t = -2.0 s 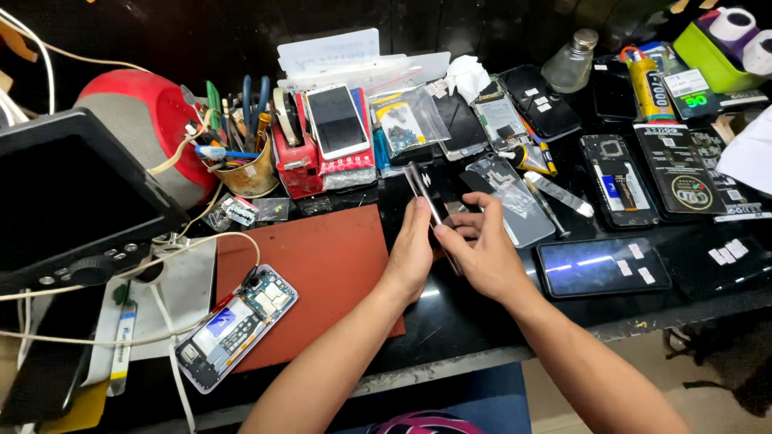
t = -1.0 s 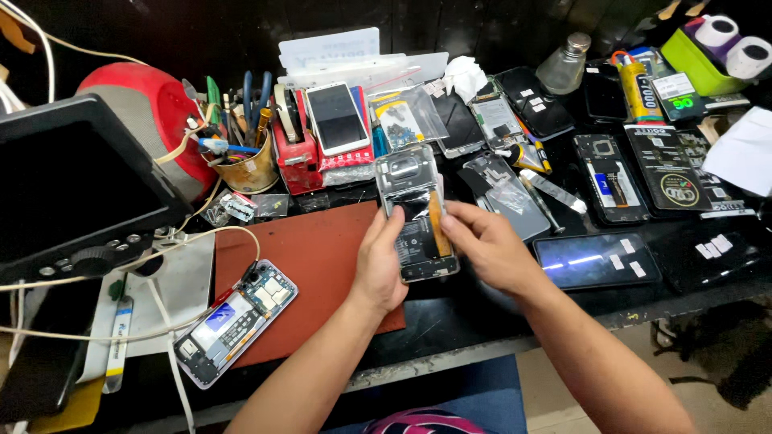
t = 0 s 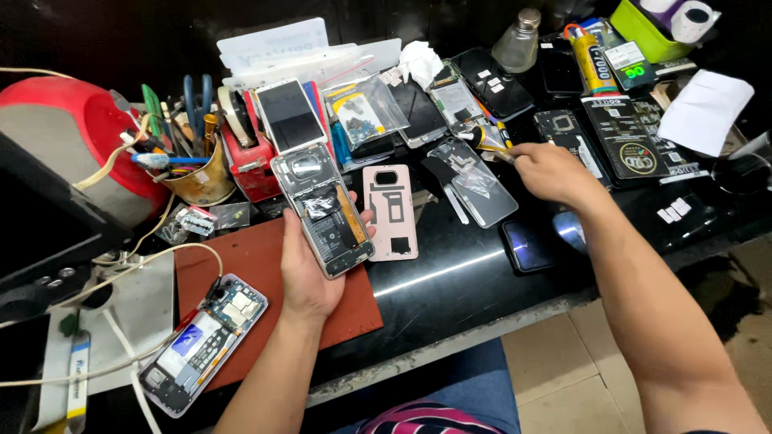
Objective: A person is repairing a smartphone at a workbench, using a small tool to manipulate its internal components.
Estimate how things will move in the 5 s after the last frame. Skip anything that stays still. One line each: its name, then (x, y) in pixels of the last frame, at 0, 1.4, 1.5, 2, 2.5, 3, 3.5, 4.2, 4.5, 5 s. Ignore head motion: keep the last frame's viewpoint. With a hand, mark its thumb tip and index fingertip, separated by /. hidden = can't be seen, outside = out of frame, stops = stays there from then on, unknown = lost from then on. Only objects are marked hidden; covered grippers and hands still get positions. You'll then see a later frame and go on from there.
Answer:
opened smartphone with black battery and orange flex cable: (322, 210) (307, 200) (313, 200) (315, 193) (315, 185) (312, 198) (295, 201) (289, 200) (309, 196) (305, 196)
black-handled metal scraping tool: (511, 153) (355, 252) (355, 253) (354, 260) (352, 261) (360, 257) (356, 258) (360, 251) stops
left hand: (285, 209)/(323, 184) (287, 220)/(302, 185) (292, 220)/(303, 184) (295, 216)/(305, 179) (296, 208)/(306, 171) (288, 217)/(301, 183) (263, 215)/(294, 179) (260, 219)/(285, 180) (286, 228)/(304, 188) (280, 224)/(299, 185)
right hand: (524, 159)/(508, 153) (360, 254)/(355, 239) (369, 244)/(365, 237) (370, 256)/(363, 227) (367, 250)/(361, 228) (366, 253)/(359, 239) (369, 253)/(362, 245) (374, 242)/(371, 233) (377, 244)/(369, 234) (368, 251)/(360, 231)

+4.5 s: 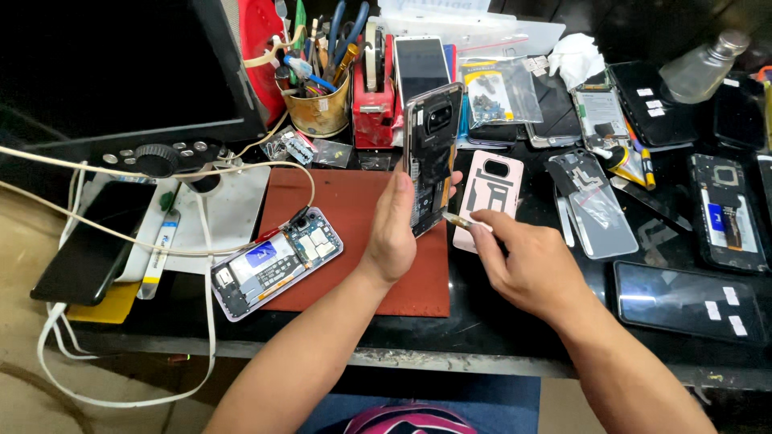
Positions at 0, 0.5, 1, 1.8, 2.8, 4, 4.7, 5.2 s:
opened smartphone with black battery and orange flex cable: (433, 158) (430, 157) (431, 157) (420, 156) (388, 145) (376, 138) (405, 140) (406, 140)
black-handled metal scraping tool: (475, 228) (471, 228) (468, 224) (467, 219) (467, 215) (462, 215) (454, 215) (444, 210)
left hand: (402, 182)/(428, 149) (398, 175)/(424, 144) (401, 173)/(427, 142) (394, 168)/(421, 142) (357, 153)/(395, 131) (346, 144)/(386, 122) (374, 164)/(406, 135) (378, 160)/(407, 133)
right hand: (481, 231)/(473, 218) (464, 235)/(465, 212) (475, 226)/(469, 212) (455, 227)/(459, 195) (460, 217)/(456, 206) (456, 214)/(454, 206) (449, 221)/(449, 204) (458, 213)/(451, 192)

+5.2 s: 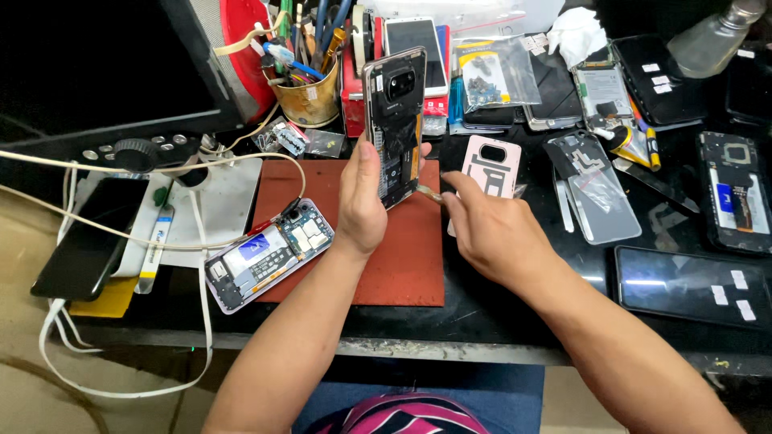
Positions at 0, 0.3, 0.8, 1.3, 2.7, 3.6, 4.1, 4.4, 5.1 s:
opened smartphone with black battery and orange flex cable: (396, 127) (392, 127) (390, 126) (382, 126) (389, 124) (381, 124) (373, 124) (371, 126) (383, 125)
black-handled metal scraping tool: (439, 199) (441, 200) (455, 205) (451, 206) (438, 212) (436, 208) (448, 209) (445, 214) (441, 219)
left hand: (366, 148)/(397, 120) (364, 147)/(396, 119) (361, 150)/(396, 123) (356, 146)/(390, 118) (362, 151)/(394, 119) (358, 148)/(386, 116) (350, 145)/(378, 114) (342, 141)/(373, 112) (357, 149)/(386, 116)
right hand: (454, 201)/(446, 180) (452, 202)/(448, 189) (444, 207)/(450, 174) (443, 213)/(445, 187) (442, 214)/(436, 199) (442, 214)/(441, 195) (441, 212)/(440, 197) (442, 216)/(440, 206) (434, 219)/(433, 208)

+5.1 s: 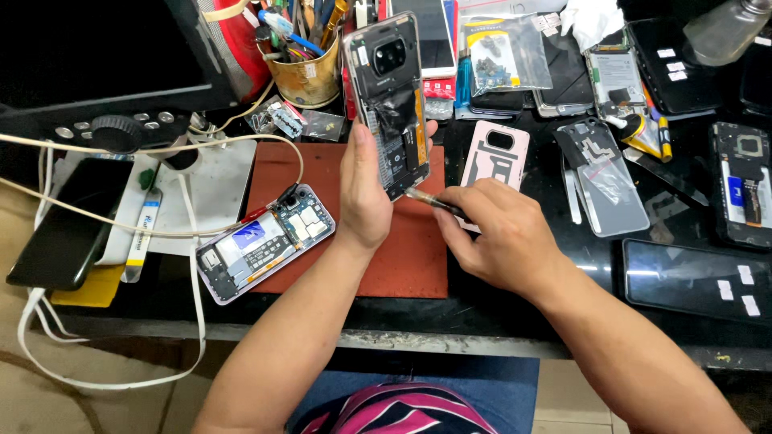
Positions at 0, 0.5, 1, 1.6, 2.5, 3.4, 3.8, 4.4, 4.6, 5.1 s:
opened smartphone with black battery and orange flex cable: (387, 106) (400, 108) (394, 106) (393, 106) (394, 108) (406, 110) stops
right hand: (439, 208)/(438, 196) (434, 213)/(439, 175) (435, 211)/(434, 183) (433, 212)/(438, 184) (440, 211)/(434, 199) (436, 215)/(434, 206) (437, 213)/(435, 204) (432, 223)/(431, 189) (434, 218)/(432, 194) (434, 218)/(429, 200)

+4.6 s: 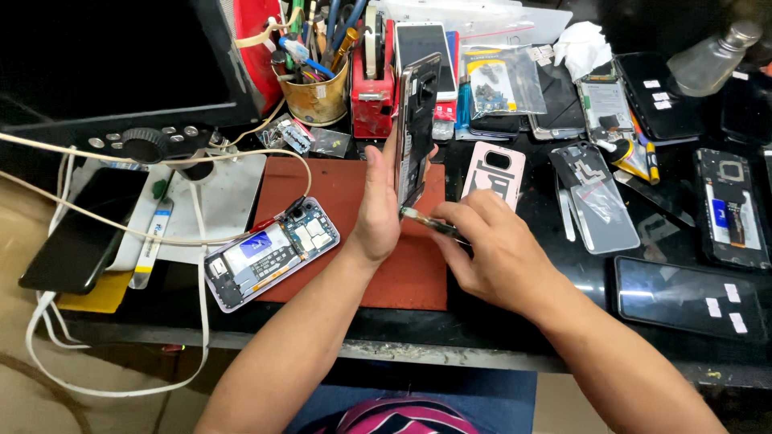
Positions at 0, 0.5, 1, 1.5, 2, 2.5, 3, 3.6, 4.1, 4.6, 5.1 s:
opened smartphone with black battery and orange flex cable: (417, 133) (415, 131) (412, 131) (408, 131) (405, 130) (409, 131) (398, 130) (414, 134) (408, 132) stops
left hand: (366, 149)/(407, 109) (363, 148)/(405, 109) (363, 148)/(402, 108) (359, 145)/(399, 109) (355, 145)/(397, 107) (361, 143)/(401, 104) (347, 140)/(393, 107) (369, 150)/(404, 111) (364, 144)/(399, 106) stops
right hand: (435, 233)/(433, 209) (435, 232)/(430, 215) (435, 231)/(427, 210) (432, 230)/(428, 215) (431, 227)/(428, 213) (434, 229)/(433, 210) (433, 230)/(429, 217) (437, 233)/(426, 223) (439, 229)/(434, 202) stops

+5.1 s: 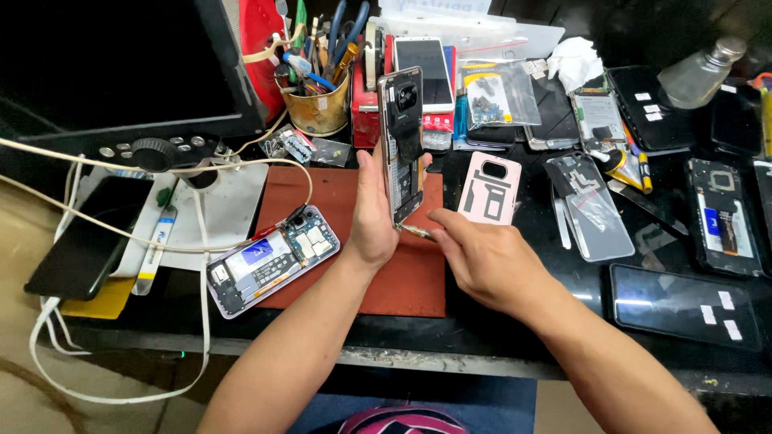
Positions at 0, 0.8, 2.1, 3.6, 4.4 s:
pink phone back cover: (490, 194) (490, 194) (490, 194) (492, 210) (489, 202)
black-handled metal scraping tool: (431, 236) (442, 235) (455, 227) (500, 215) (522, 207)
left hand: (360, 155)/(396, 121) (347, 154)/(387, 122) (354, 164)/(400, 144) (346, 157)/(389, 129) (346, 157)/(389, 129)
right hand: (441, 236)/(431, 218) (437, 240)/(429, 223) (452, 230)/(444, 212) (506, 223)/(506, 223) (498, 234)/(496, 236)

